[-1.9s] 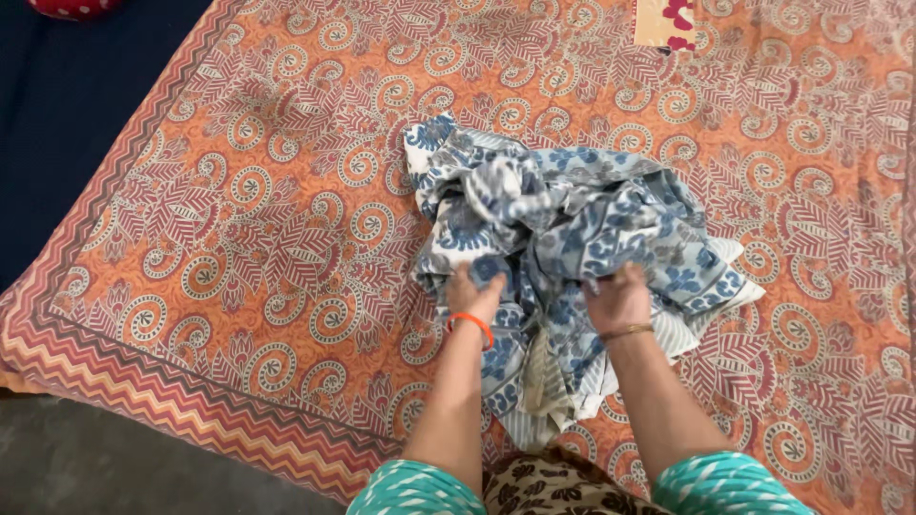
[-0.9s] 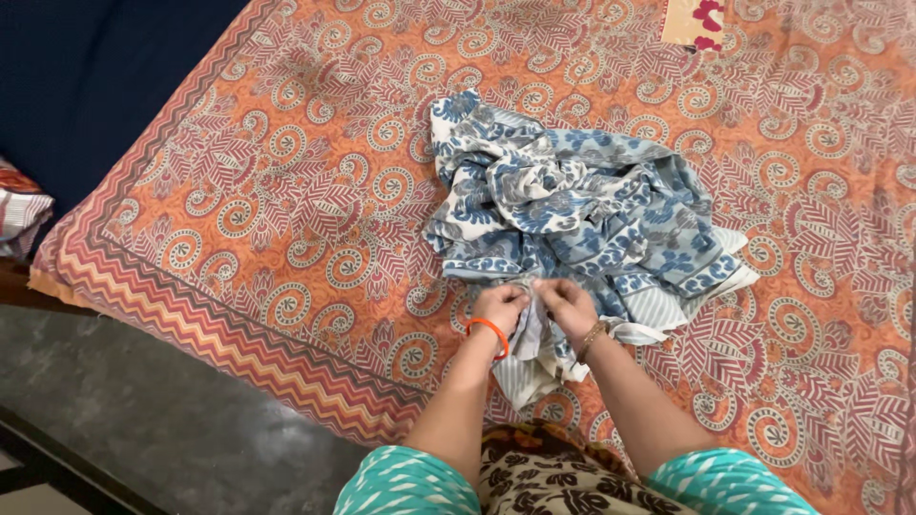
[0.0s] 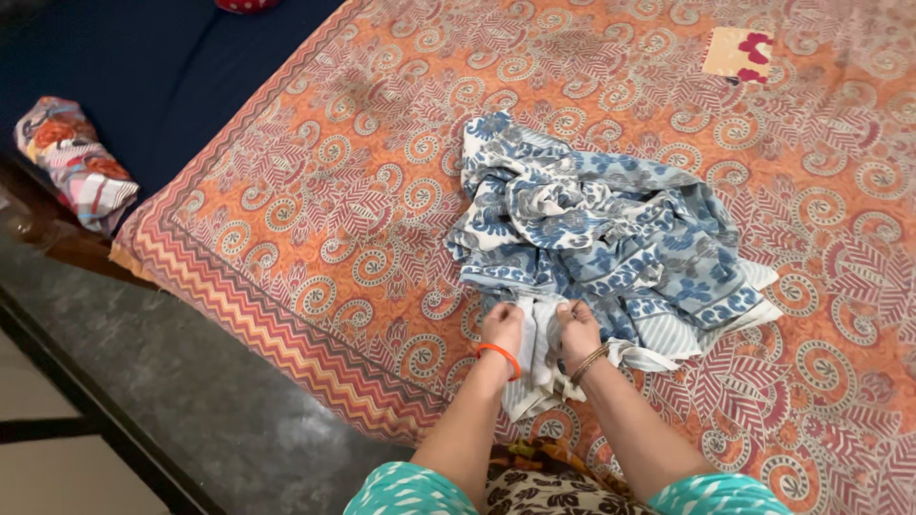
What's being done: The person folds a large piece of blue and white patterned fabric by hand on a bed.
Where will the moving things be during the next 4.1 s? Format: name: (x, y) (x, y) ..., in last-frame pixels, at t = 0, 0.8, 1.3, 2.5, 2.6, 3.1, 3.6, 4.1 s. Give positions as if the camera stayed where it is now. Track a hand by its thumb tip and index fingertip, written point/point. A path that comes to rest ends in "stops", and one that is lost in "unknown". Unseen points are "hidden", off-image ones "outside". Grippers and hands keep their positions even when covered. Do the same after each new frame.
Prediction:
blue and white patterned fabric: (594, 243) (587, 248) (588, 244) (587, 249) (585, 247) (578, 248) (575, 268) (567, 255)
left hand: (517, 310)/(519, 314) (508, 327)/(506, 320) (554, 328)/(546, 299) (499, 358)/(480, 287) (496, 354)/(480, 283) (497, 327)/(493, 323) (448, 308)/(422, 298) (522, 335)/(510, 257)
right hand: (560, 303)/(559, 310) (562, 345)/(584, 333) (565, 311)/(575, 300) (557, 344)/(556, 325) (561, 339)/(569, 322) (543, 343)/(567, 310) (666, 349)/(692, 347) (542, 367)/(589, 297)

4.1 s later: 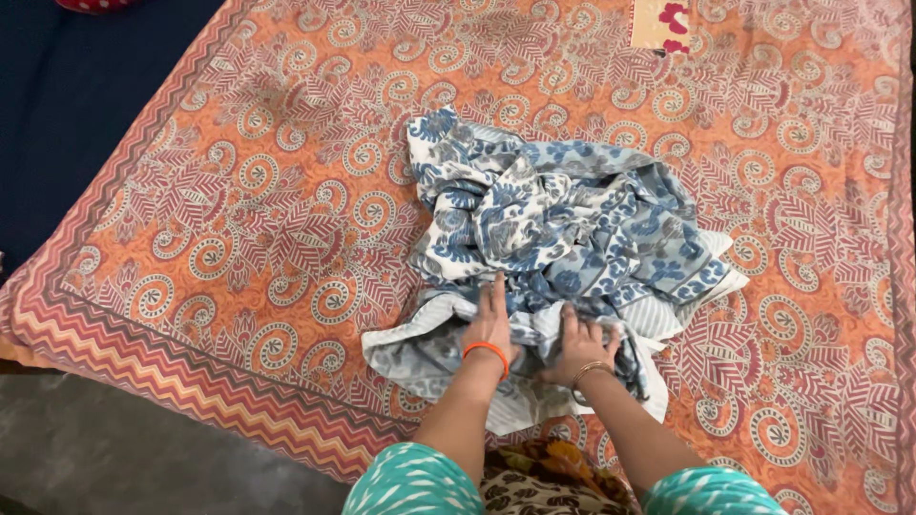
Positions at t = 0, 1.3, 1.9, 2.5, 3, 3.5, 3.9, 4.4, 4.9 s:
blue and white patterned fabric: (547, 265) (551, 243) (543, 245) (559, 264) (544, 263) (546, 278) (541, 289) (548, 301) (552, 306)
left hand: (513, 351)/(491, 274) (480, 326)/(431, 265) (488, 341)/(482, 312) (290, 283)/(303, 284) (448, 321)/(437, 281) (471, 368)/(468, 354) (462, 332)/(456, 336) (444, 337)/(426, 310) (445, 361)/(434, 349)
right hand: (539, 381)/(573, 304) (589, 319)/(651, 285) (558, 337)/(558, 318) (719, 314)/(752, 301) (624, 306)/(618, 276) (577, 376)/(579, 376) (554, 351)/(557, 354) (580, 372)/(601, 368) (579, 352)/(590, 357)

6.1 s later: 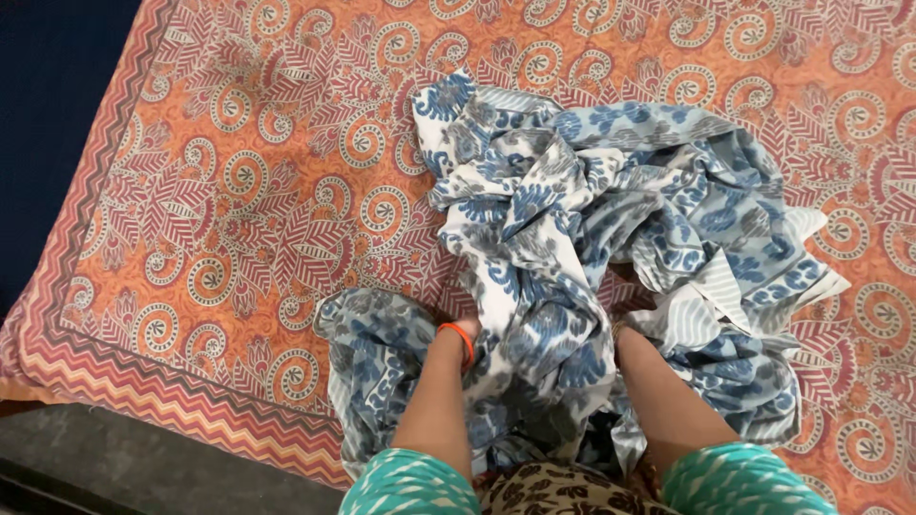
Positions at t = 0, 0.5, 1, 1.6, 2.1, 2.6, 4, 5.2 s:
left hand: (485, 326)/(476, 340) (470, 265)/(469, 256) (342, 285)/(349, 291) (481, 292)/(465, 247) (453, 246)/(441, 245) (494, 283)/(452, 248) (534, 263)/(525, 271) (475, 227)/(467, 232)
right hand: (562, 300)/(551, 305) (601, 266)/(591, 266) (709, 279)/(706, 285) (576, 327)/(603, 324) (664, 158)/(657, 179) (557, 283)/(582, 284) (590, 283)/(606, 284) (694, 251)/(688, 259)

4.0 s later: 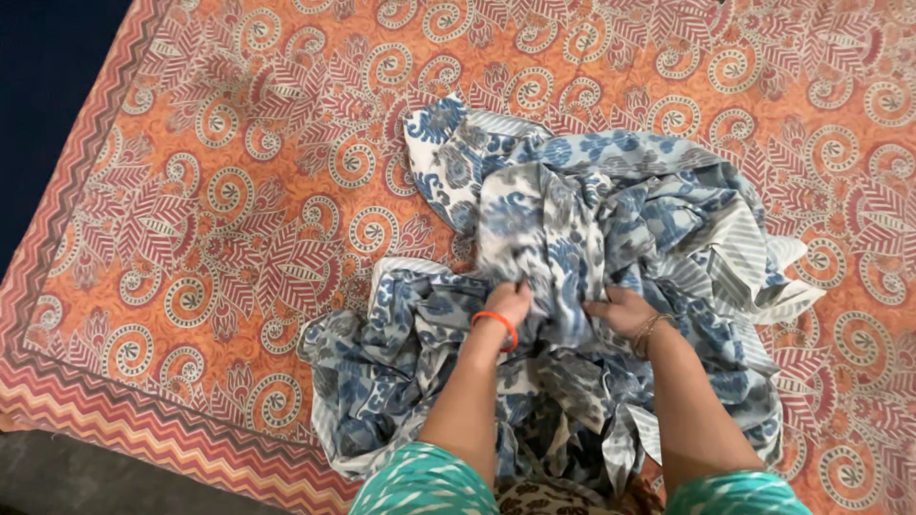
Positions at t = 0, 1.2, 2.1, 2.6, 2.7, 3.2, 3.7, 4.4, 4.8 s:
left hand: (529, 284)/(520, 291) (473, 248)/(465, 252) (472, 280)/(464, 263) (518, 301)/(513, 300) (500, 267)/(490, 278) (495, 264)/(493, 258) (366, 234)/(354, 240) (498, 301)/(502, 295) (464, 238)/(465, 239)
right hand: (586, 305)/(600, 306) (687, 277)/(681, 284) (594, 308)/(589, 303) (570, 300)/(562, 300) (578, 286)/(572, 283) (624, 262)/(629, 259) (644, 263)/(664, 273) (617, 317)/(619, 310) (659, 286)/(659, 280)

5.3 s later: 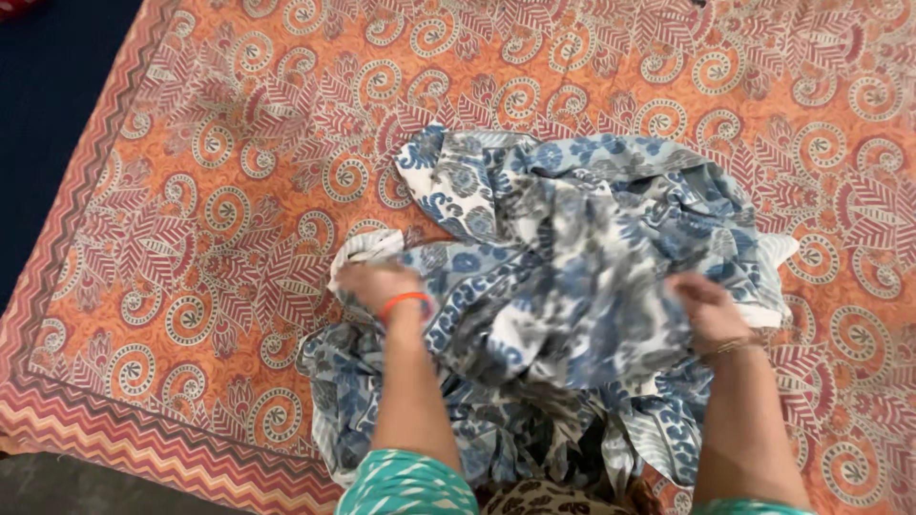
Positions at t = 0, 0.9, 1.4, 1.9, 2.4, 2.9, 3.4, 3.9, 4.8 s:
left hand: (383, 263)/(372, 265) (524, 292)/(527, 275) (519, 307)/(516, 303) (518, 297)/(517, 289) (499, 283)/(498, 282) (404, 236)/(403, 233) (456, 253)/(443, 256) (473, 240)/(459, 244) (380, 224)/(351, 241)
right hand: (671, 295)/(667, 284) (595, 310)/(588, 311) (598, 300)/(589, 307) (569, 295)/(560, 298) (593, 295)/(594, 292) (732, 253)/(741, 253) (638, 241)/(637, 225) (578, 274)/(578, 251) (745, 245)/(758, 248)

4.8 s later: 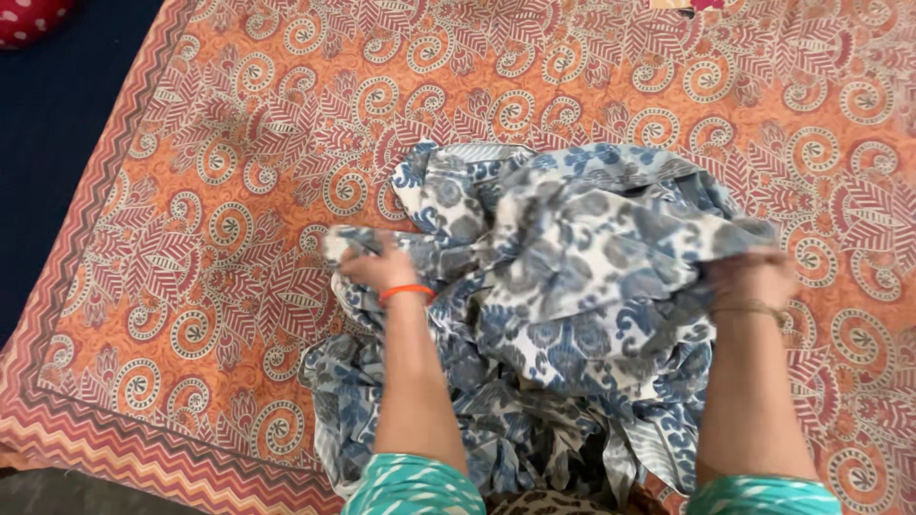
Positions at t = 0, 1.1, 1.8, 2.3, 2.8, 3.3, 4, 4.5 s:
blue and white patterned fabric: (551, 312) (550, 306) (548, 312) (555, 304) (550, 308) (548, 310) (543, 219) (558, 252)
left hand: (379, 231)/(350, 249) (323, 201)/(328, 204) (451, 259)/(445, 229) (339, 244)/(339, 240) (417, 215)/(373, 189) (480, 263)/(436, 246) (378, 125)/(356, 99) (545, 294)/(530, 249)
right hand: (744, 243)/(757, 246) (636, 317)/(634, 314) (556, 264)/(558, 253) (745, 225)/(748, 235) (664, 206)/(694, 176) (568, 294)/(569, 256) (708, 104)/(713, 96) (558, 294)/(565, 265)

